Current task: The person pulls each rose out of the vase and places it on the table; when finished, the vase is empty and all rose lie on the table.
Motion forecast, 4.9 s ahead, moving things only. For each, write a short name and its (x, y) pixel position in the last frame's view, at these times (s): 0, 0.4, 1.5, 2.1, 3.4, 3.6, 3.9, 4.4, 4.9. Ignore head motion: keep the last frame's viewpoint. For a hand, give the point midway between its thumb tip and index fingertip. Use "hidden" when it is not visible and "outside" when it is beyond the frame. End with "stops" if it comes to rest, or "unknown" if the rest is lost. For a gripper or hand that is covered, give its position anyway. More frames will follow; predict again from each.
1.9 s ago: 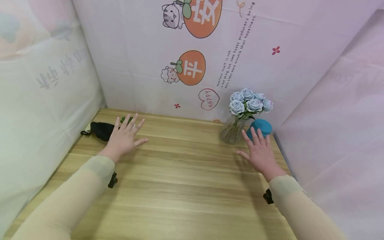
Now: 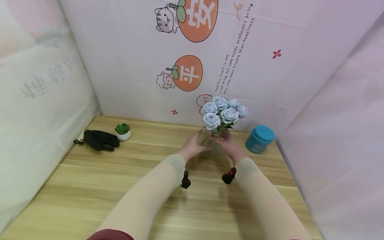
clear glass vase: (207, 138) (192, 147) (176, 147) stops
pale blue rose: (229, 117) (206, 120) (182, 123) (199, 97) (245, 162) (246, 162) (245, 162) (245, 160) (243, 157)
pale blue rose: (242, 112) (220, 115) (202, 116) stops
pale blue rose: (233, 104) (211, 106) (193, 107) stops
pale blue rose: (211, 122) (186, 125) (165, 125) stops
pale blue rose: (209, 109) (186, 111) (165, 109) stops
pale blue rose: (220, 104) (197, 105) (178, 105) stops
left hand: (211, 138) (195, 137) (179, 137) stops
right hand: (218, 131) (198, 136) (186, 129) (207, 103) (250, 159) (247, 164) (245, 171) (247, 172) (245, 154)

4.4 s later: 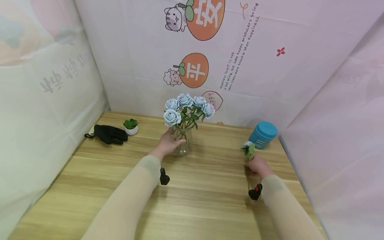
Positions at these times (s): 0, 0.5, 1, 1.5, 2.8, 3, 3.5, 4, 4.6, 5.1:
pale blue rose: (208, 111) (208, 111) (208, 111) (213, 104) (218, 75) (218, 71) (210, 76) (206, 106) (225, 129) (232, 151)
pale blue rose: (199, 103) (199, 103) (199, 103) (199, 103) (201, 85) (202, 81) (197, 87) (198, 112) stops
right hand: (251, 166) (248, 148) (204, 121) (207, 112) (213, 83) (213, 80) (209, 87) (210, 113) (230, 132) (238, 152)

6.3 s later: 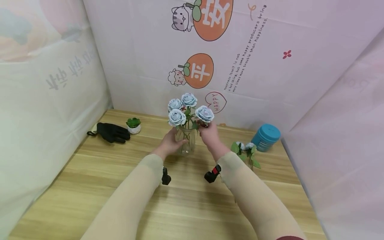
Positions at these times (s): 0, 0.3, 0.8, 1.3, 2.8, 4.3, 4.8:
pale blue rose: (203, 117) (206, 108) (239, 94) (220, 139) (216, 149) stops
pale blue rose: (177, 119) (177, 119) (177, 119) (177, 119) (176, 119) (169, 92) (151, 112)
right hand: (200, 122) (204, 113) (230, 105) (223, 144) (190, 135) stops

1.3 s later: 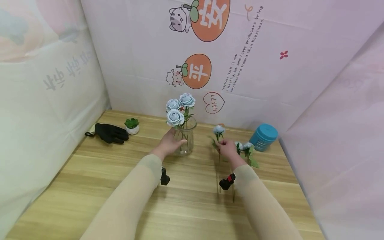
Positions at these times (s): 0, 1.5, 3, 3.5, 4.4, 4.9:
pale blue rose: (218, 139) (214, 149) stops
pale blue rose: (175, 119) (174, 119) (168, 91) (149, 112) (142, 138) (143, 137)
right hand: (221, 144) (189, 135) stops

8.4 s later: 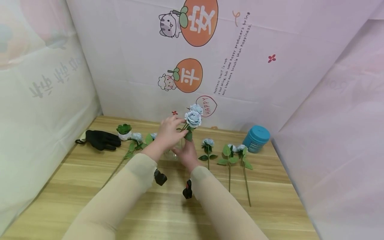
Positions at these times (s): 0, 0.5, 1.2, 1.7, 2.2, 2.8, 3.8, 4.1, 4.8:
clear glass vase: (175, 151) hidden hidden hidden (180, 141) (189, 142) stops
pale blue rose: (193, 121) (192, 118) (186, 109) (192, 116) (170, 85) (168, 136) (168, 148) stops
pale blue rose with bare stem: (196, 109) (196, 109) (196, 109) (196, 109) (196, 109) (196, 109) (196, 109) (194, 115) (191, 72)
left hand: (190, 126) (191, 124) (190, 120) (192, 121) (176, 87) (169, 137) (188, 121) (198, 120) (193, 75)
right hand: (181, 138) (184, 141) (181, 139) (183, 140) (186, 142) (194, 142) stops

